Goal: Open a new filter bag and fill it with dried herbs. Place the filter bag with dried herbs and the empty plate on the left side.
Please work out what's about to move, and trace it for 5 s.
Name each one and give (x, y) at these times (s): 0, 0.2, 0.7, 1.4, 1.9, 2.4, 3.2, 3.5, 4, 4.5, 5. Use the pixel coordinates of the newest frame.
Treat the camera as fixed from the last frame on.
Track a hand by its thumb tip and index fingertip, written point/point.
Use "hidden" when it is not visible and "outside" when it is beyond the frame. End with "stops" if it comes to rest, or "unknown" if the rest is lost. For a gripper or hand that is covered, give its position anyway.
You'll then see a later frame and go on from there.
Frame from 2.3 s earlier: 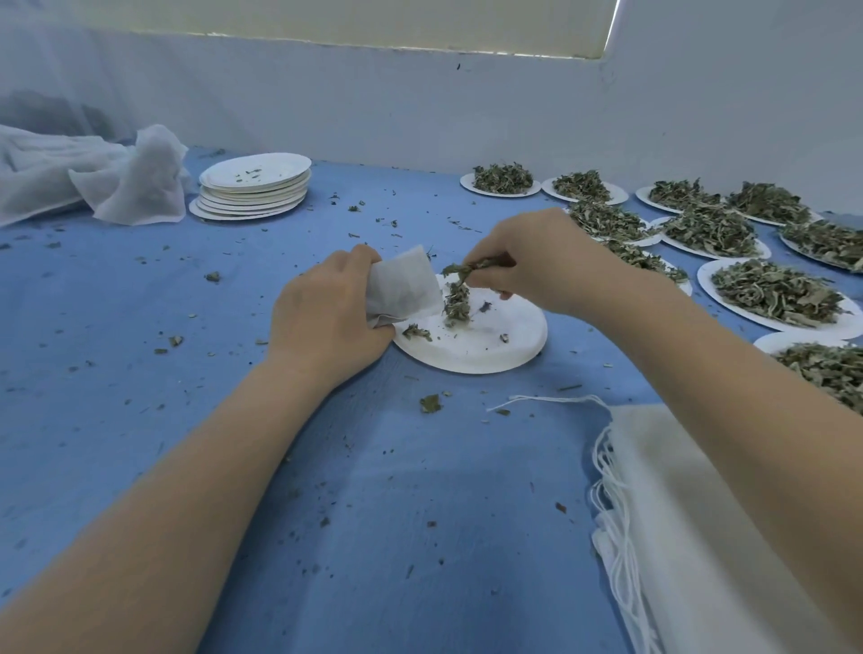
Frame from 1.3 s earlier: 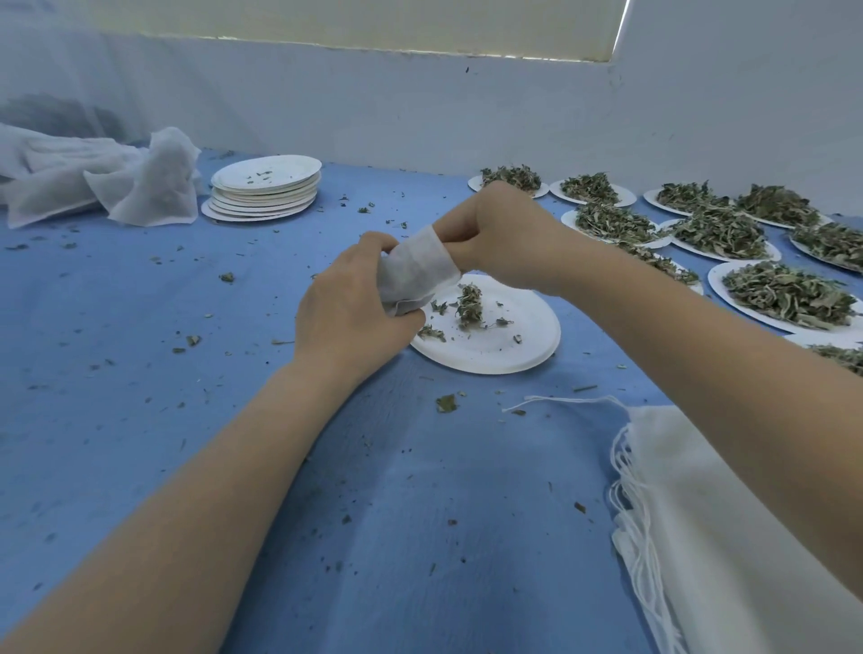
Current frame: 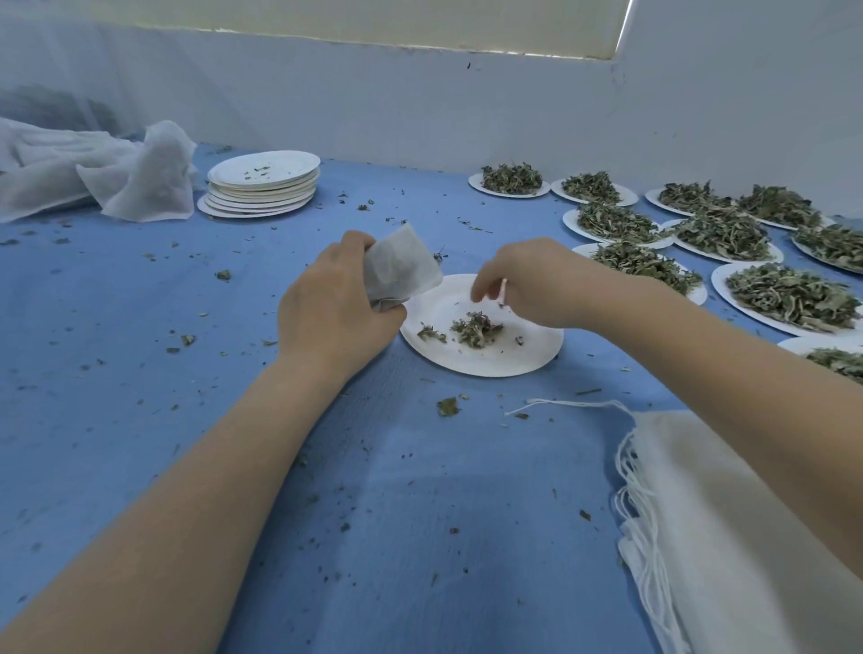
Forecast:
white filter bag: (398, 267) (399, 268) (395, 264) (396, 266) (406, 266) (394, 248) (410, 265) (405, 262) (393, 258) (196, 111) (175, 133)
white paper plate: (481, 326) (481, 326) (481, 326) (481, 326) (481, 326) (481, 326) (481, 326) (481, 326) (472, 321) (287, 147) (250, 165)
small clump of dried herbs: (475, 330) (473, 331) (443, 345) (443, 318) (435, 224) (408, 187) hidden hidden hidden hidden hidden
left hand: (391, 297)/(370, 255) (391, 300)/(372, 257) (386, 295)/(365, 255) (386, 298)/(367, 253) (400, 300)/(386, 253) (415, 285)/(391, 255) (425, 311)/(402, 254) (404, 314)/(389, 263) (396, 306)/(371, 268) (223, 143)/(183, 141) (191, 176)/(148, 149)
right hand: (519, 281)/(472, 301) (510, 310)/(491, 318) (435, 321)/(413, 314) (432, 325)/(432, 326) (426, 246)/(411, 258) (425, 225)/(388, 216) (439, 235)/(406, 220) (475, 239)/(465, 221) (436, 375)/(493, 284) (248, 186)/(327, 142) (223, 180)/(284, 154)

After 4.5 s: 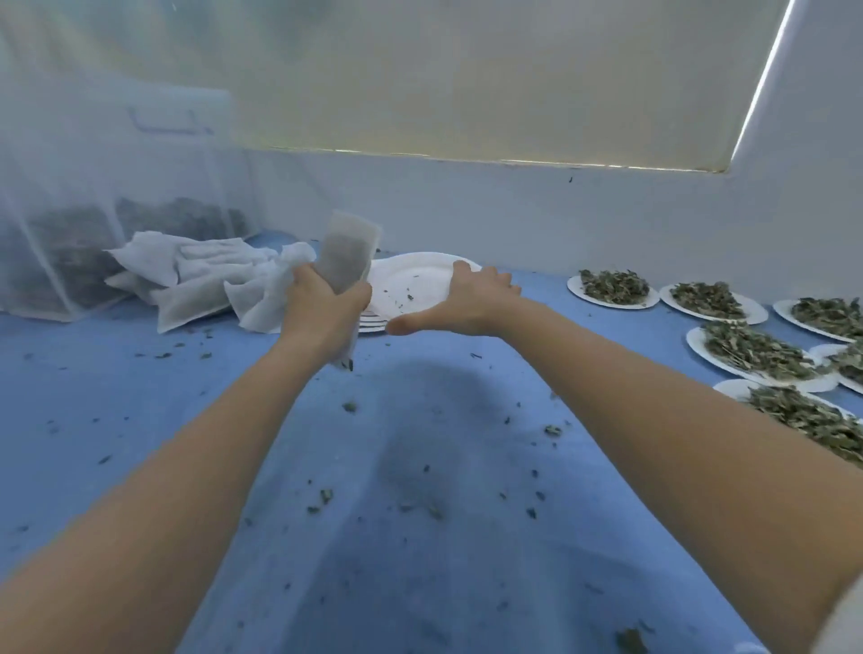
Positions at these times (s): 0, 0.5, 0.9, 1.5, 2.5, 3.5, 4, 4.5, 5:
white filter bag: (345, 256) (307, 253) (313, 287) stops
white paper plate: (421, 285) (366, 279) (384, 280) stops
white paper plate: (802, 421) (802, 421) (802, 421) (802, 421) (742, 420) (550, 497) stops
heap of dried herbs: (809, 415) (809, 415) (809, 415) (809, 415) (741, 409) (552, 484) stops
left hand: (366, 285)/(327, 279) (315, 290)/(282, 266) (372, 307)/(357, 265) (781, 516)/(744, 453) (684, 426)/(656, 394) (785, 541)/(779, 492) outside outside outside
right hand: (387, 328)/(452, 273) (343, 295)/(395, 266) (375, 313)/(404, 281) (860, 566)/(850, 470) (732, 480)/(816, 384) (807, 575)/(765, 523) outside outside outside

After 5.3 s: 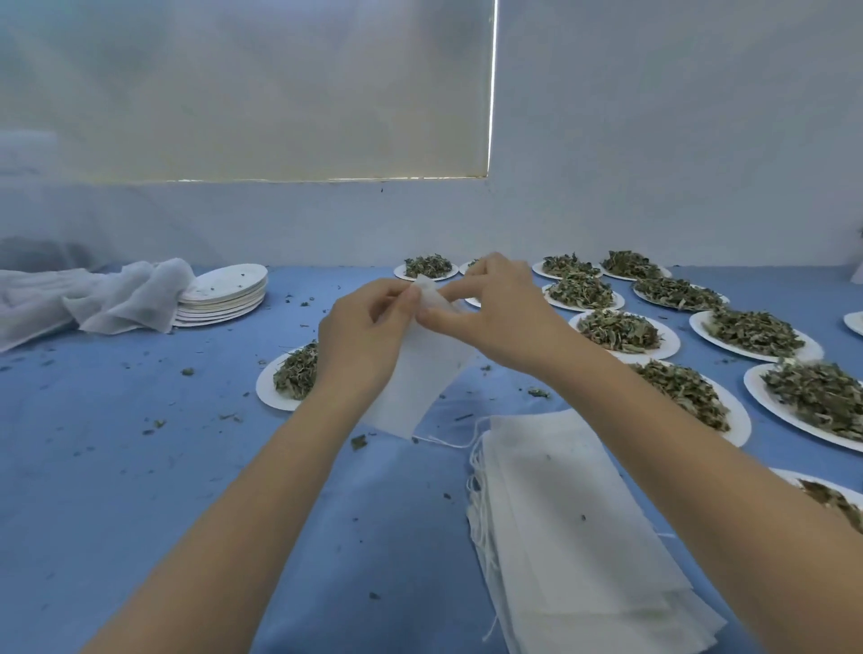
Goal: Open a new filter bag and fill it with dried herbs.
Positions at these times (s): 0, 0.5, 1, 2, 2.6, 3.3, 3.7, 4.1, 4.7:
white filter bag: (418, 361) (422, 299) (359, 308) (277, 360) (278, 365) (282, 360) (282, 356) (278, 351) (294, 356)
heap of dried herbs: (298, 372) (298, 372) (298, 372) (308, 363) (300, 351) (284, 363) stops
left hand: (416, 284)/(430, 293) (423, 245)/(435, 249) (433, 348)/(428, 260) (257, 373)/(257, 333) (256, 383)/(255, 341) (273, 375)/(262, 339) (268, 365)/(260, 335) (264, 364)/(253, 330) (287, 368)/(275, 333)
right hand: (414, 299)/(419, 304) (413, 259)/(400, 291) (424, 249)/(375, 277) (304, 363)/(308, 335) (309, 332)/(306, 318) (289, 354)/(288, 320) (286, 343)/(298, 314) (280, 327)/(285, 311) (285, 348)/(271, 349)

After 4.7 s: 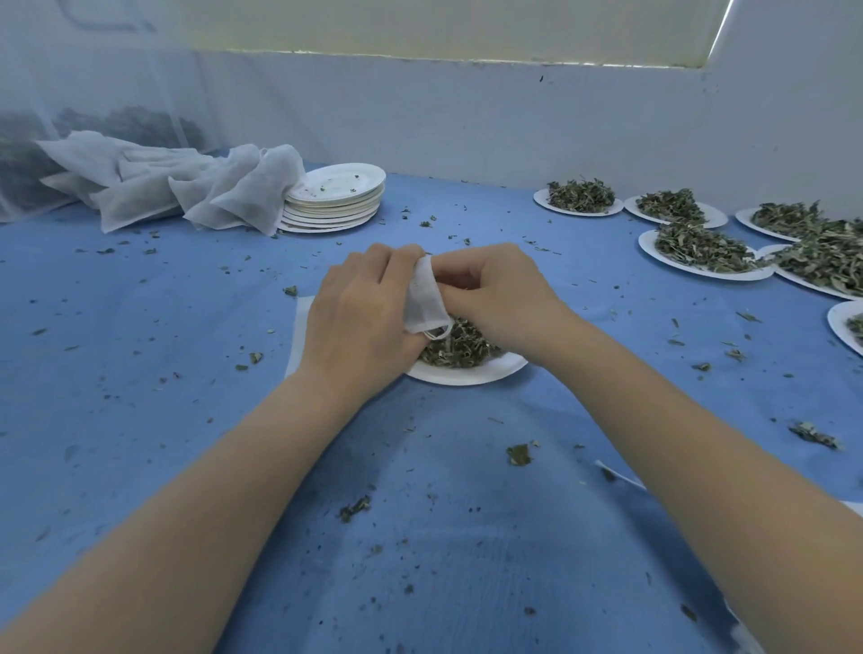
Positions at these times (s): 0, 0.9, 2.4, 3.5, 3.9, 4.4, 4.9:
white filter bag: (422, 297) (399, 278) (410, 285) (370, 280) (376, 285) (388, 294) (410, 297)
heap of dried herbs: (458, 344) (458, 344) (458, 344) (436, 333) (446, 311) (448, 303) (454, 345)
left hand: (416, 314)/(408, 263) (380, 300)/(373, 242) (413, 308)/(398, 253) (376, 300)/(358, 252) (374, 310)/(362, 255) (395, 315)/(383, 256) (430, 310)/(406, 262)
right hand: (422, 288)/(403, 286) (438, 255)/(445, 229) (421, 280)/(390, 271) (432, 354)/(395, 328) (441, 295)/(426, 292) (440, 279)/(417, 280) (412, 290)/(399, 289)

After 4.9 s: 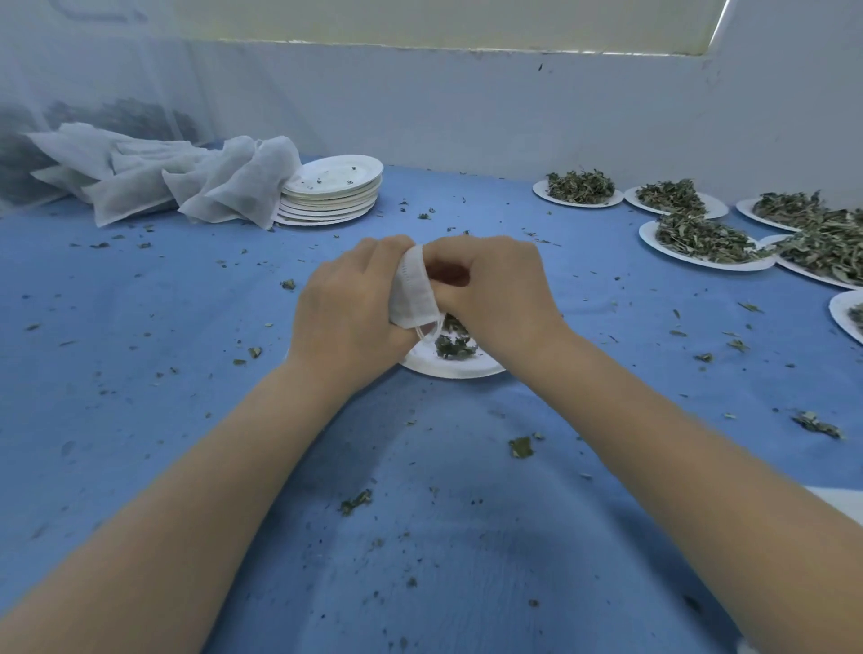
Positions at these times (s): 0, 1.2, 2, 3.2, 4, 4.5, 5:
white filter bag: (410, 289) (394, 278) (400, 283) (397, 279) (397, 286) (390, 280) (400, 284)
heap of dried herbs: (454, 337) (454, 337) (459, 307) (456, 313) (453, 317) (455, 295) (446, 299)
left hand: (430, 302)/(405, 253) (379, 301)/(373, 241) (389, 303)/(379, 252) (383, 303)/(378, 249) (376, 306)/(376, 259) (370, 298)/(363, 253) (357, 299)/(356, 261)
right hand: (412, 281)/(399, 281) (464, 289)/(475, 264) (491, 282)/(481, 276) (469, 246)/(449, 236) (462, 322)/(488, 325) (501, 252)/(489, 255) (475, 240)/(463, 243)

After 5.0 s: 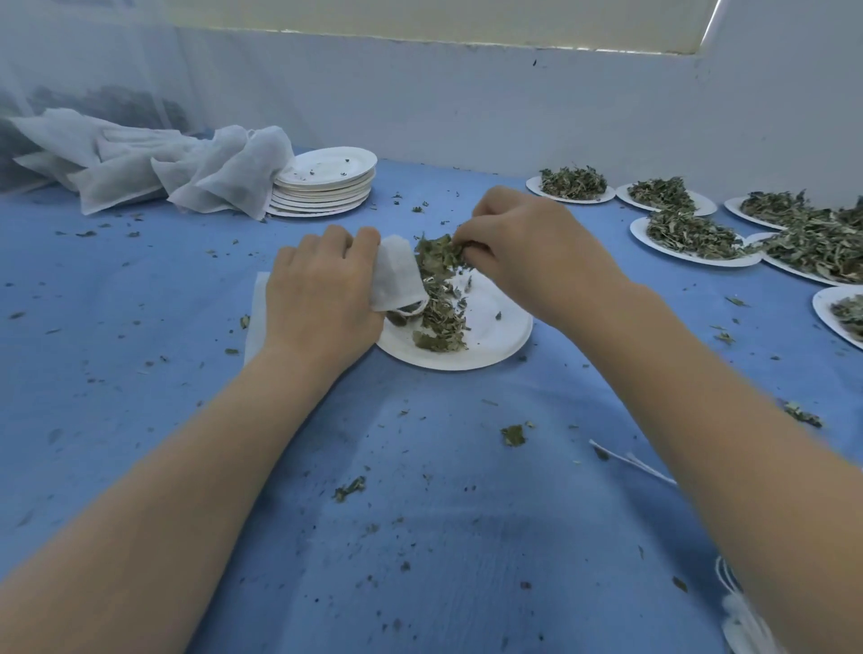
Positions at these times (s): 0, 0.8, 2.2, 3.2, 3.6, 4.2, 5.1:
white filter bag: (394, 275) (396, 265) (423, 277) (373, 269) (377, 271) (406, 277) (404, 275)
heap of dried herbs: (440, 290) (447, 324) (447, 324) (427, 306) (421, 303) (415, 320) (415, 320)
left hand: (351, 290)/(350, 251) (412, 277)/(386, 232) (450, 301)/(418, 239) (359, 290)/(352, 245) (361, 292)/(357, 246) (389, 297)/(391, 246) (398, 301)/(395, 249)
right hand: (469, 231)/(457, 235) (425, 246)/(418, 232) (427, 248)/(419, 256) (424, 339)/(425, 292) (445, 303)/(451, 306) (438, 269)/(420, 272) (399, 290)/(401, 304)

